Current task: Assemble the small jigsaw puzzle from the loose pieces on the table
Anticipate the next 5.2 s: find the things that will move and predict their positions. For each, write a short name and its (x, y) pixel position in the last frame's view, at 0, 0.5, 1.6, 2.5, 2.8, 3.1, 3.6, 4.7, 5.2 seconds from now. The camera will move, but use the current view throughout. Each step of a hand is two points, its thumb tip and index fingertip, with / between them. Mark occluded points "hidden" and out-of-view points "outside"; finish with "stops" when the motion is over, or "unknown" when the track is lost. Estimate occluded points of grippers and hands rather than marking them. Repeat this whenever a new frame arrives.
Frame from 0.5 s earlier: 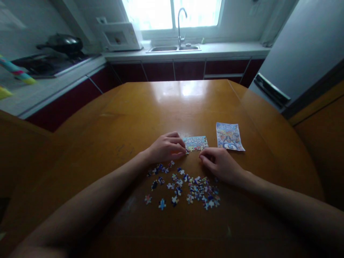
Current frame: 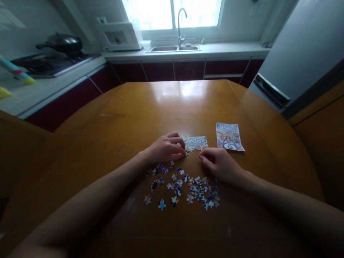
left hand: (184, 155)/(185, 156) (184, 154)/(187, 153) (185, 156)/(187, 154) (184, 153)/(187, 153) (184, 152)/(187, 152) (183, 151)/(185, 153) (182, 151)/(188, 152) (176, 141)/(187, 143) (169, 133)/(173, 138)
right hand: (202, 159)/(201, 163) (203, 159)/(201, 163) (200, 158)/(194, 154) (196, 162)/(191, 150) (196, 161)/(191, 150) (196, 163)/(192, 152) (195, 161)/(193, 152) (210, 144)/(204, 143) (210, 160)/(209, 166)

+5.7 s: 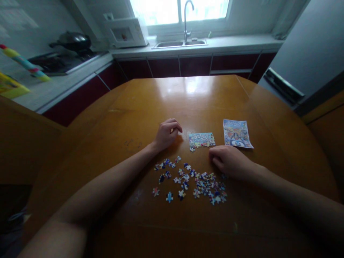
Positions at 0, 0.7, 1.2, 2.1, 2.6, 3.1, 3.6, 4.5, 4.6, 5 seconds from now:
yellowish patterned jigsaw piece: (198, 176) (197, 175) (200, 149) (204, 146) (206, 145) (201, 145) (203, 146) (197, 149) stops
left hand: (177, 129)/(181, 134) (177, 129)/(182, 134) (179, 130)/(183, 135) (187, 146)/(193, 152) (197, 147)/(199, 140) (200, 149)/(200, 147) (192, 148)/(194, 149) (192, 151)/(193, 154) (192, 151)/(193, 154) (191, 151)/(197, 151)
right hand: (216, 159)/(215, 164) (199, 177)/(200, 178) (202, 150)/(202, 150) (196, 157)/(196, 159) (207, 139)/(207, 144) (205, 145)/(203, 142) (205, 144)/(202, 147) (199, 149)/(198, 153) (200, 150)/(197, 153) (203, 150)/(197, 151)

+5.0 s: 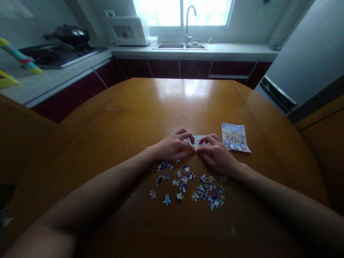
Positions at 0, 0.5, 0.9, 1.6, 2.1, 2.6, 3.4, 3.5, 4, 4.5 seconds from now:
left hand: (190, 153)/(196, 153) (190, 152)/(196, 153) (191, 154)/(198, 153) (191, 148)/(197, 146) (193, 152)/(197, 151) (191, 146)/(195, 144) (187, 137)/(190, 138) stops
right hand: (202, 152)/(196, 154) (204, 150)/(198, 153) (202, 150)/(198, 153) (227, 135)/(218, 135) (227, 145)/(222, 151) (228, 168)/(228, 174) (225, 166)/(226, 173) stops

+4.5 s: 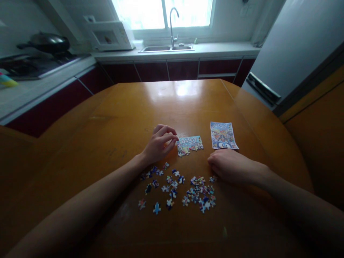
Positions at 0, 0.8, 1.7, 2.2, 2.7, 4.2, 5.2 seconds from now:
left hand: (176, 140)/(179, 141) (176, 141)/(178, 142) (176, 141)/(178, 142) (176, 141)/(178, 142) (176, 141)/(178, 142) (176, 141)/(179, 142) (166, 128)/(170, 133)
right hand: (215, 167)/(216, 172) (215, 167)/(216, 172) (215, 167)/(216, 173) (215, 166)/(216, 173) (215, 166)/(216, 172) (208, 162)/(212, 168) (211, 163)/(212, 168)

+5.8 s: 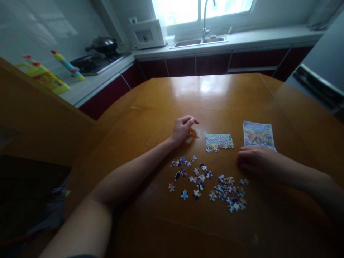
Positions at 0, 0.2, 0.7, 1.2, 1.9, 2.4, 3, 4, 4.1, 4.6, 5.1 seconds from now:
dark blue jigsaw piece: (182, 160) (182, 160) (182, 160) (182, 160) (182, 160) (182, 160) (182, 160) (183, 161) (183, 160) (184, 153) (184, 153)
left hand: (194, 119)/(198, 125) (193, 119)/(197, 124) (195, 121)/(198, 126) (196, 121)/(199, 126) (199, 141)/(195, 144) (195, 158)/(198, 161) (180, 159)/(184, 154) (181, 159)/(184, 157) (181, 157)/(184, 155) (177, 146)/(181, 148) (176, 148)/(177, 146)

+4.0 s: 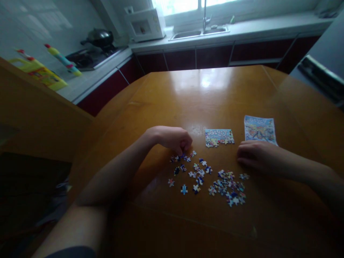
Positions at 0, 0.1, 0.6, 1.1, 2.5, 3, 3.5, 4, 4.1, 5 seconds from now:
dark blue jigsaw piece: (182, 156) (182, 156) (183, 148) stops
left hand: (180, 154)/(183, 153) (181, 152)/(183, 151) (176, 142)/(180, 143) (176, 144)/(177, 141) stops
right hand: (240, 160)/(243, 163) (240, 160)/(244, 163) (239, 159)/(244, 163) (239, 158)/(244, 162) (239, 158)/(243, 162) (239, 158)/(244, 162) (239, 158)/(244, 163) (239, 158)/(245, 162) (239, 158)/(245, 163) (214, 205)/(213, 205)

